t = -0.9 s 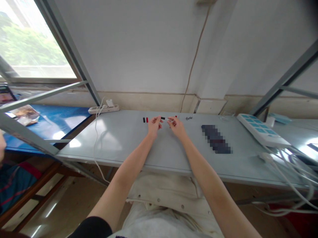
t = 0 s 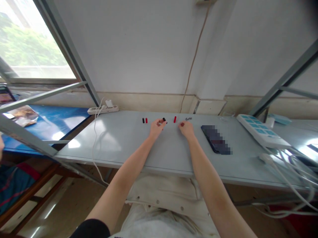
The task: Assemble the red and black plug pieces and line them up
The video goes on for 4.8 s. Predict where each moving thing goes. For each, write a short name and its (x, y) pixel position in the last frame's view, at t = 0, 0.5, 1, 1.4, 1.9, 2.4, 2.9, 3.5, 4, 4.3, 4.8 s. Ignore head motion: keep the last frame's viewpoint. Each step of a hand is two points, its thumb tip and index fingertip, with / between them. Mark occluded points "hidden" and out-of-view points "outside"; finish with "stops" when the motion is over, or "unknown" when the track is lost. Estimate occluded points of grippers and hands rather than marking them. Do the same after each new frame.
black plug piece: (164, 120) (173, 121) stops
red plug piece: (147, 120) (147, 120) (147, 120) (147, 120) (147, 120) (148, 121) (166, 123) (160, 119) (174, 124) stops
left hand: (166, 122)/(165, 122) (175, 123)/(174, 123) (175, 123)/(174, 123) (176, 124)/(174, 123) (165, 126)/(163, 118) (150, 122)/(148, 120) (166, 122)/(166, 123) (160, 118)/(160, 119) (176, 124)/(175, 125) stops
right hand: (179, 126)/(179, 125) (177, 123)/(179, 125) (178, 124)/(179, 125) (178, 124)/(179, 125) (178, 124)/(181, 123) (165, 128)/(167, 131) (169, 119)/(169, 127) (168, 125)/(168, 125) (179, 126)/(180, 127) stops

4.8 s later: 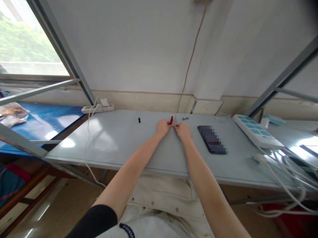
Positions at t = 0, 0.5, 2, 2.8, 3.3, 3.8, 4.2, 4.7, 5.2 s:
black plug piece: (139, 120) (139, 120) (159, 120) (158, 119) (156, 118) (169, 125) (170, 125) (170, 126) (168, 122)
left hand: (173, 126)/(170, 125) (156, 118)/(151, 109) (160, 122)/(162, 120) (159, 119)/(158, 121) (157, 117)/(155, 120) (172, 129)/(170, 128) (172, 128)/(171, 128) (170, 129)/(172, 125) (168, 123)/(167, 123)
right hand: (174, 126)/(176, 127) (173, 126)/(177, 127) (164, 120)/(164, 125) (165, 121)/(164, 120) (161, 126)/(160, 126) (177, 128)/(177, 128) (175, 129)/(176, 129) (175, 129)/(176, 129) (172, 129)/(173, 129)

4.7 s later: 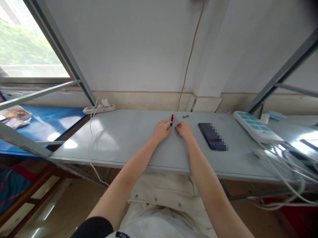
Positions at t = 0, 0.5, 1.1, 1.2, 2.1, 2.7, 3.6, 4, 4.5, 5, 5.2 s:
black plug piece: (171, 124) (169, 120) (168, 120) (169, 120) (172, 118) (162, 117) (143, 118) stops
left hand: (171, 127)/(173, 123) (168, 121)/(168, 121) (167, 120)/(167, 119) (168, 121)/(168, 117) (167, 123)/(173, 116) (164, 119)/(164, 118) (145, 119)/(141, 115) (173, 127)/(174, 117) (170, 126)/(171, 123) (169, 124)/(169, 123) (167, 121)/(167, 120)
right hand: (176, 127)/(177, 127) (173, 127)/(174, 127) (173, 127)/(173, 125) (173, 127)/(173, 125) (172, 122)/(173, 122) (169, 123)/(170, 121) (178, 119)/(178, 117) (179, 124)/(180, 121) (177, 126)/(179, 124) stops

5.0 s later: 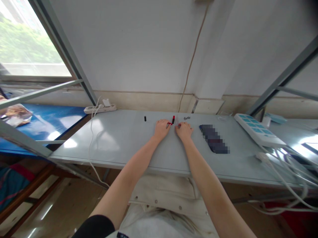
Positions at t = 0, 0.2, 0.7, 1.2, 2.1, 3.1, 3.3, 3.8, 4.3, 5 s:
red plug piece: (170, 124) (168, 121) (169, 121) (170, 121) (171, 125) (148, 120) stops
left hand: (170, 125)/(170, 124) (168, 122)/(168, 121) (169, 122)/(168, 121) (169, 122)/(169, 120) (169, 122)/(169, 121) (148, 118)/(148, 117) (148, 118)/(148, 117) (148, 118)/(148, 117) (148, 117)/(149, 115) (173, 127)/(175, 119)
right hand: (177, 126)/(179, 126) (177, 126)/(179, 125) (175, 127)/(175, 127) (175, 127)/(175, 127) (170, 126)/(171, 127) (170, 125)/(169, 126) (170, 125)/(169, 126) (170, 125)/(169, 126) (173, 124)/(171, 125) (179, 126)/(179, 126)

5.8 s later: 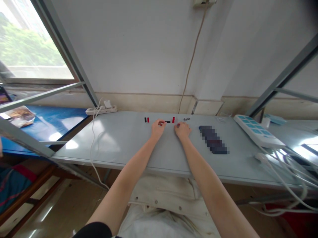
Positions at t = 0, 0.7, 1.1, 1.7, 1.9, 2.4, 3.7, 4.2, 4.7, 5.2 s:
black plug piece: (168, 122) (168, 122) (168, 120) (172, 120) (172, 121) (170, 121) (151, 119) stops
left hand: (166, 123)/(165, 123) (167, 123)/(166, 122) (167, 123)/(167, 119) (166, 127)/(172, 118) (166, 128)/(172, 119) (169, 125)/(168, 117) (151, 118)/(151, 117) (151, 118)/(151, 117) (151, 119)/(151, 117) (167, 122)/(170, 117)
right hand: (176, 126)/(178, 125) (173, 126)/(174, 127) (173, 127)/(173, 127) (173, 125)/(173, 125) (173, 125)/(173, 125) (172, 126)/(172, 126) (169, 127)/(169, 127) (169, 127)/(169, 127) (169, 127)/(169, 127) (175, 127)/(176, 125)

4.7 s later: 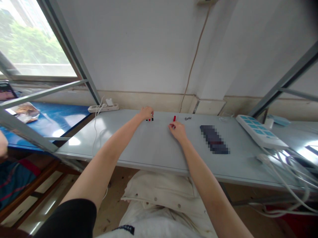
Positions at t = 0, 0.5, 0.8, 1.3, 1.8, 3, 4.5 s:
red plug piece: (174, 119) (174, 119) (175, 120) (174, 120) (166, 121) (165, 121) (168, 122)
left hand: (152, 117)/(152, 115) (168, 120)/(171, 116) (171, 125)/(176, 117) (174, 122)/(175, 121) (166, 122)/(165, 121) (163, 121)/(161, 121) (166, 122)/(165, 122)
right hand: (170, 126)/(169, 126) (176, 126)/(177, 124) (177, 126)/(177, 124) (177, 126)/(177, 125) (173, 126)/(175, 123) (176, 120)/(176, 119) (173, 119)/(174, 121)

